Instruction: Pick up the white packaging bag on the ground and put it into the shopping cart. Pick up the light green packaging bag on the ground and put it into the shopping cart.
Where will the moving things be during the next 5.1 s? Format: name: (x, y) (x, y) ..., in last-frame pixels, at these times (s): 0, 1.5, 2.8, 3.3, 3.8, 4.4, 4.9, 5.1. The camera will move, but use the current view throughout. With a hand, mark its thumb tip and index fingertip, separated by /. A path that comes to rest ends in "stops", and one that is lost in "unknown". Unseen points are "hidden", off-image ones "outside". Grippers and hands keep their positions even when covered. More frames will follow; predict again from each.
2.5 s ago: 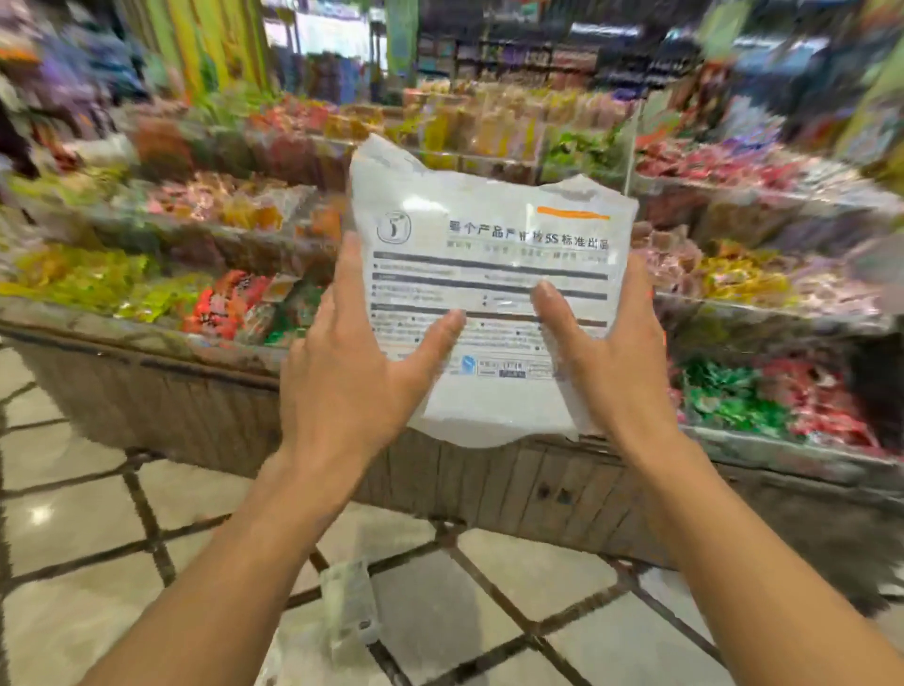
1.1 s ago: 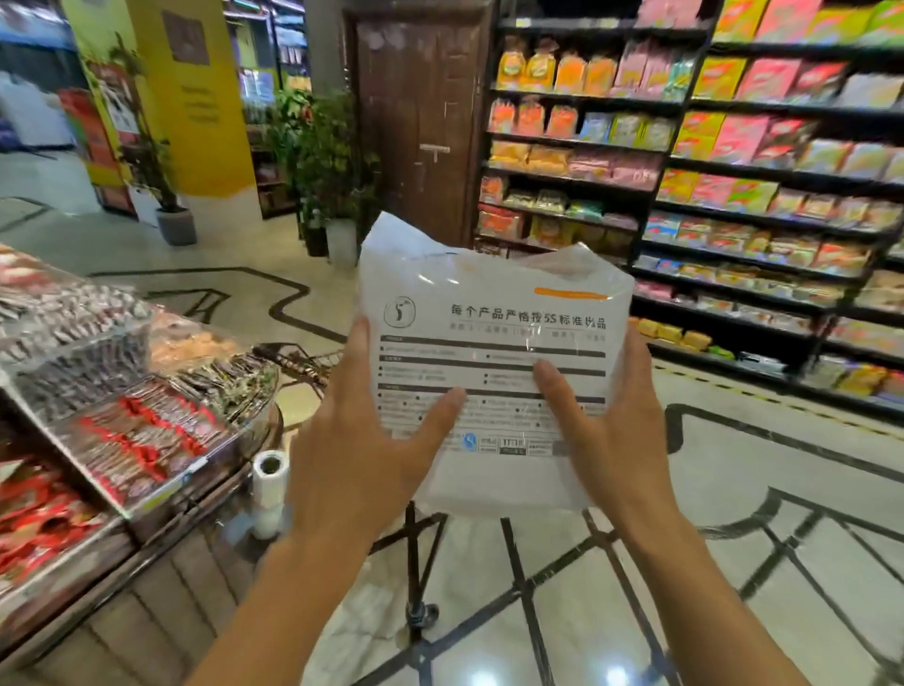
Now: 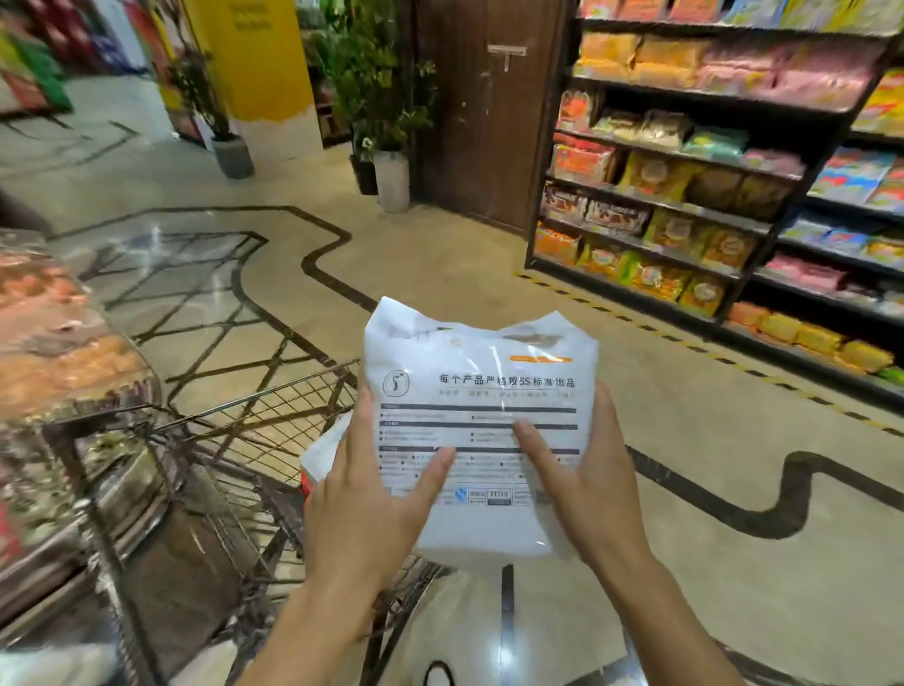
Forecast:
white packaging bag: (480, 431) (357, 457) hidden hidden hidden hidden hidden hidden
left hand: (449, 454)/(368, 377) (337, 466)/(298, 475) unknown
right hand: (521, 423)/(568, 373) (350, 432)/(365, 406) unknown

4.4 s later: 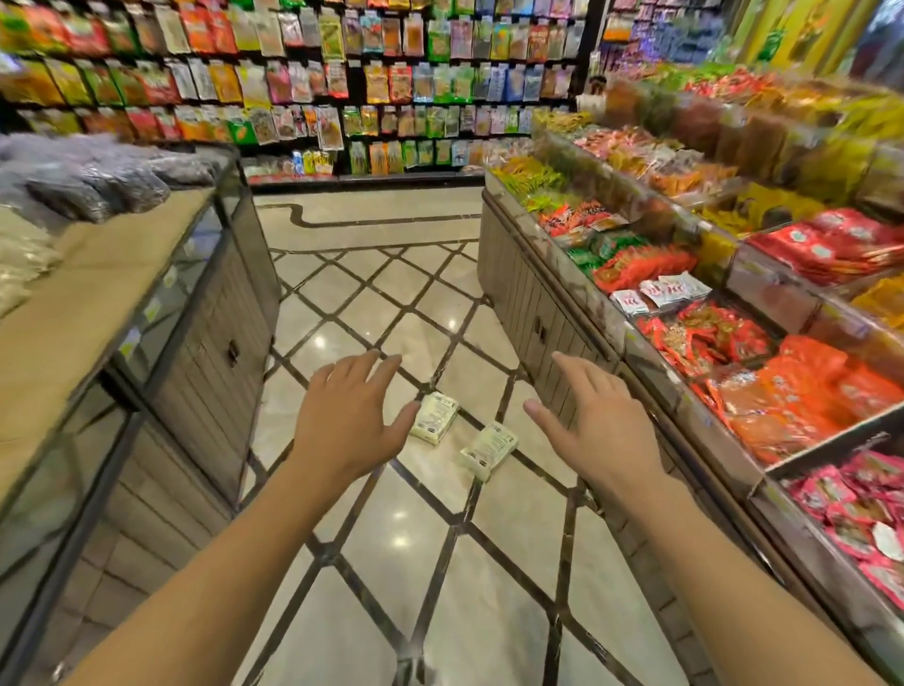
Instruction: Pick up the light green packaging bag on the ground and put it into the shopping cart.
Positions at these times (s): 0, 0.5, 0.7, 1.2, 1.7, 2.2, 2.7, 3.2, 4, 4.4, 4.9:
light green packaging bag: (434, 416) (434, 416) (434, 416) (434, 416) (434, 416) (434, 416) (432, 422) (440, 419) (508, 261) (581, 193) (660, 267)
light green packaging bag: (487, 450) (487, 450) (487, 450) (487, 450) (487, 450) (490, 451) (486, 453) (483, 442) (577, 298) (646, 250) (679, 439)
left hand: (417, 397)/(396, 350) (442, 296)/(428, 274) (443, 279)/(429, 267) (436, 289)/(430, 288) (443, 363)/(437, 360) (440, 409)/(434, 402) (443, 415)/(425, 410) (450, 410)/(432, 407) (516, 242)/(504, 244) (583, 167)/(589, 176) (661, 227)/(692, 240)
right hand: (527, 399)/(555, 352) (490, 302)/(509, 284) (485, 292)/(502, 280) (462, 295)/(483, 293) (468, 371)/(488, 375) (481, 433)/(503, 430) (478, 433)/(508, 440) (478, 421)/(498, 433) (573, 265)/(596, 275) (642, 200)/(678, 211) (692, 319)/(723, 370)

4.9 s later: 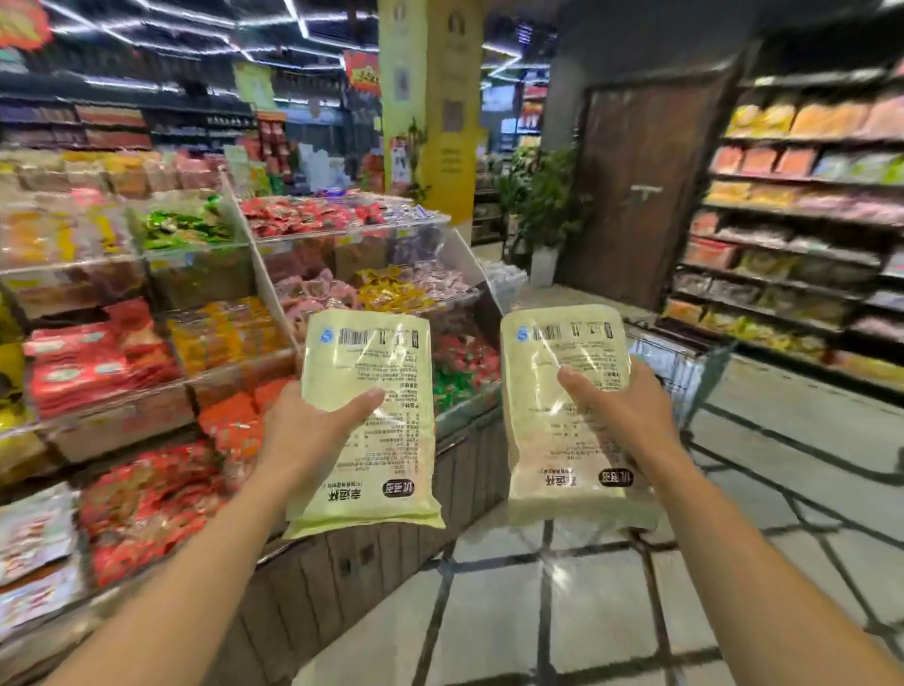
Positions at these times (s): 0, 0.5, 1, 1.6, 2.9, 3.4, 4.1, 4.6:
light green packaging bag: (367, 421) (672, 374) (760, 356) (773, 319) (701, 306) (669, 325) (660, 334) (670, 325)
light green packaging bag: (572, 413) (845, 408) (893, 386) (872, 336) (755, 298) (702, 317) (673, 330) (677, 333)
left hand: (379, 391)/(356, 385) (679, 354)/(653, 353) (779, 340)/(736, 343) (787, 308)/(753, 313) (699, 300)/(682, 308) (665, 320)/(648, 332) (656, 334)/(642, 342) (657, 315)/(638, 310)
right hand: (560, 368)/(588, 363) (840, 365)/(870, 365) (890, 354)/outside (874, 313)/(902, 315) (748, 289)/(756, 289) (693, 312)/(692, 312) (665, 324)/(660, 323) (662, 320)/(653, 313)

